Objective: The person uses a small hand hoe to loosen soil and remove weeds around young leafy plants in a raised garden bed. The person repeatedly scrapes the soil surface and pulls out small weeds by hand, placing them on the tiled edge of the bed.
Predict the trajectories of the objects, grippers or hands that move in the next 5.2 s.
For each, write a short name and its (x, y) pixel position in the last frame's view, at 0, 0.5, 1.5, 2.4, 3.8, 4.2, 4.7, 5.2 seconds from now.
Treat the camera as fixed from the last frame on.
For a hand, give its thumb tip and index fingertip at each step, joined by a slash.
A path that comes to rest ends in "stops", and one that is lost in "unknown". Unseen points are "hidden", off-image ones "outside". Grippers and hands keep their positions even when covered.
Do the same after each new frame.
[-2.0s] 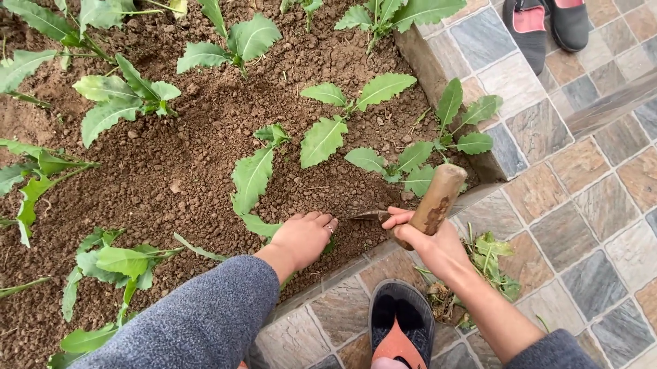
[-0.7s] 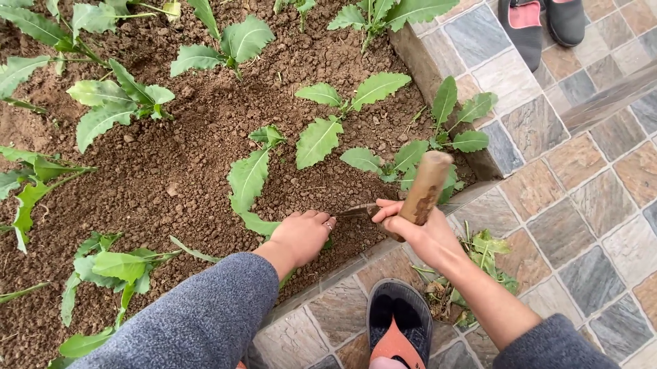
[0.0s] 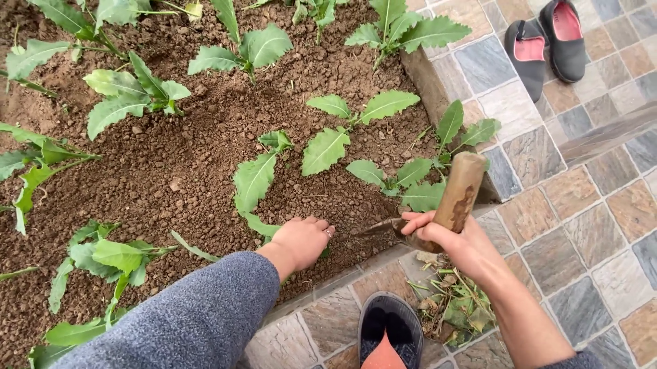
small hand hoe with wooden handle: (445, 218) (426, 223) (452, 225) (636, 252) (513, 200) (492, 205) (510, 205) (501, 204)
left hand: (319, 244)/(329, 233) (320, 243)/(329, 233) (327, 232)/(352, 217) (423, 252)/(433, 249) (395, 193)/(402, 185) (393, 190)/(398, 182) stops
right hand: (419, 236)/(403, 232) (405, 247)/(390, 241) (416, 231)/(413, 227) (647, 230)/(598, 247) (464, 201)/(470, 201) (442, 208)/(443, 209) (459, 207)/(459, 203) (450, 212)/(451, 203)

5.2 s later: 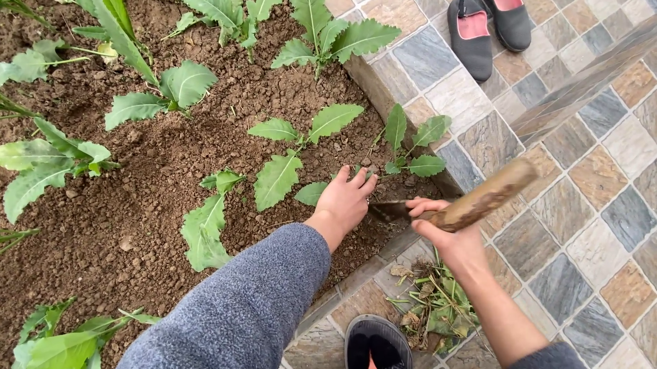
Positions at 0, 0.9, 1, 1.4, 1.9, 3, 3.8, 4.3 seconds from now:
small hand hoe with wooden handle: (459, 212) (454, 199) (469, 194) (474, 188) (444, 202) (428, 229) (411, 238) (411, 240)
right hand: (411, 228)/(410, 219) (412, 212)/(411, 201) (427, 199)/(423, 189) (433, 190)/(431, 183) (405, 213)/(404, 207) (391, 245)/(378, 233) (370, 266)/(364, 246) (375, 265)/(367, 249)

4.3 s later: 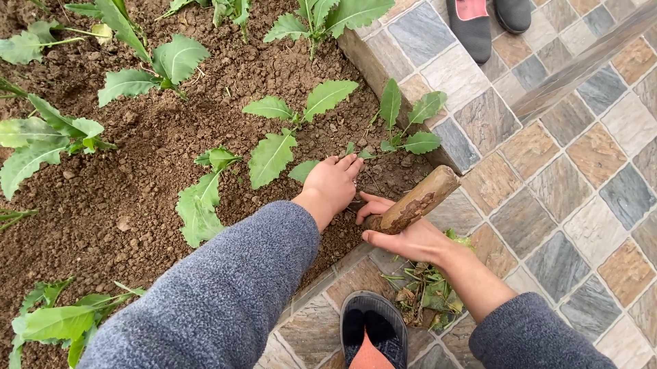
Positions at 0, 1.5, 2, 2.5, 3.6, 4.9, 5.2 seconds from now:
small hand hoe with wooden handle: (402, 212) (425, 216) (407, 222) (423, 218) (394, 238) (458, 196) (450, 196)
left hand: (347, 190)/(350, 181) (333, 186)/(340, 180) (334, 185)/(341, 181) (333, 188)/(341, 182) (338, 194)/(360, 177) (356, 218)/(358, 181) (349, 206)/(349, 168)
right hand: (366, 238)/(359, 223) (378, 226)/(370, 217) (367, 234)/(360, 222) (376, 232)/(367, 218) (351, 255)/(342, 243) (418, 214)/(404, 208) (412, 218)/(400, 209)

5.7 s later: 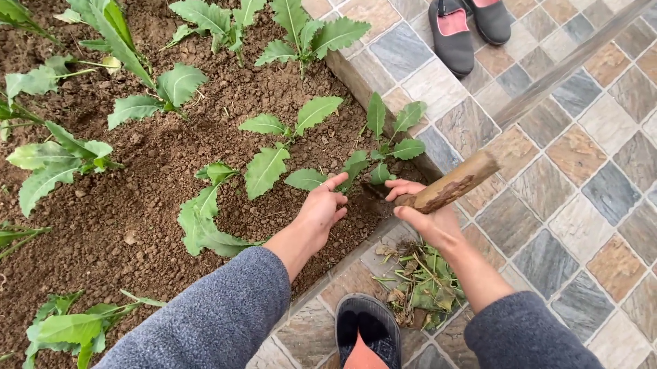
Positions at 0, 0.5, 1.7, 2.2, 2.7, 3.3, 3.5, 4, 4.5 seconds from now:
small hand hoe with wooden handle: (433, 197) (439, 186) (435, 184) (450, 183) (436, 175) (455, 171) (445, 173) (473, 174) (441, 191)
left hand: (342, 201)/(346, 172) (347, 200)/(349, 178) (331, 187)/(327, 171) (333, 183)/(328, 171) (335, 182)/(329, 170) (340, 186)/(335, 172) (339, 187)/(335, 174) (343, 180)/(352, 162) (343, 193)/(349, 175)
right hand: (396, 215)/(389, 204) (403, 200)/(392, 193) (391, 195)/(384, 190) (411, 190)/(407, 187) (422, 165)/(423, 166) (439, 166)/(447, 161) (433, 169)/(444, 163) (459, 165)/(467, 158) (429, 189)/(438, 187)

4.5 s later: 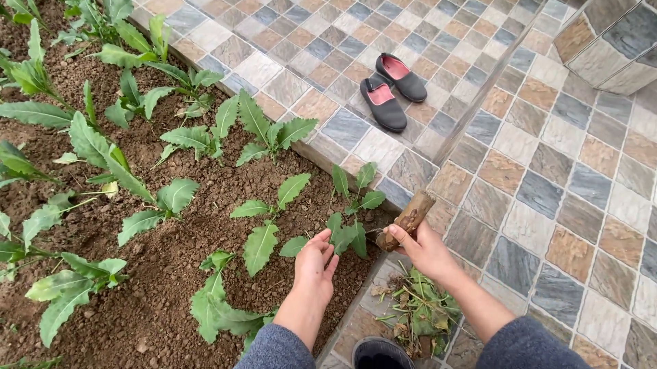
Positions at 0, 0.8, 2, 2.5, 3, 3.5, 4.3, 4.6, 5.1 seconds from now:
small hand hoe with wooden handle: (402, 225) (415, 192) (419, 199) (418, 214) (419, 216) (414, 219) (400, 226) (400, 235) (404, 234)
left hand: (327, 247)/(329, 231) (313, 251)/(316, 235) (311, 243)/(313, 229) (364, 261)/(366, 246) (343, 220)/(346, 213) (328, 209)/(333, 208) stops
right hand: (392, 226)/(400, 223) (409, 179)/(412, 189) (419, 187)/(419, 194) (417, 203)/(405, 214) (418, 206)/(414, 206) (421, 210)/(412, 211) (404, 217)/(393, 220) (399, 226)/(396, 229) (402, 230)/(395, 234)

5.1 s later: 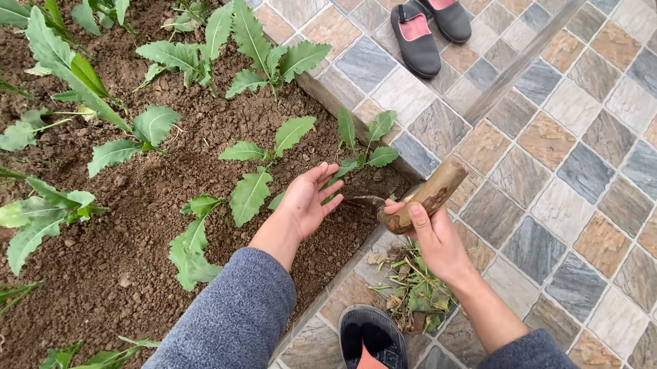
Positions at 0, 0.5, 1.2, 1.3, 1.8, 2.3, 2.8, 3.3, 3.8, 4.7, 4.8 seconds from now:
small hand hoe with wooden handle: (417, 205) (381, 219) (423, 197) (443, 181) (436, 180) (456, 176) (427, 185) (453, 178) (427, 188) (442, 180) (455, 178)
right hand: (415, 201)/(406, 203) (372, 227)/(370, 228) (424, 193)/(406, 196) (452, 174)/(441, 175) (439, 172)/(438, 168) (464, 167)/(455, 165) (428, 182)/(423, 179) (458, 173)/(450, 169) (430, 183)/(423, 178) (445, 177)/(438, 174) (464, 172)/(453, 169)

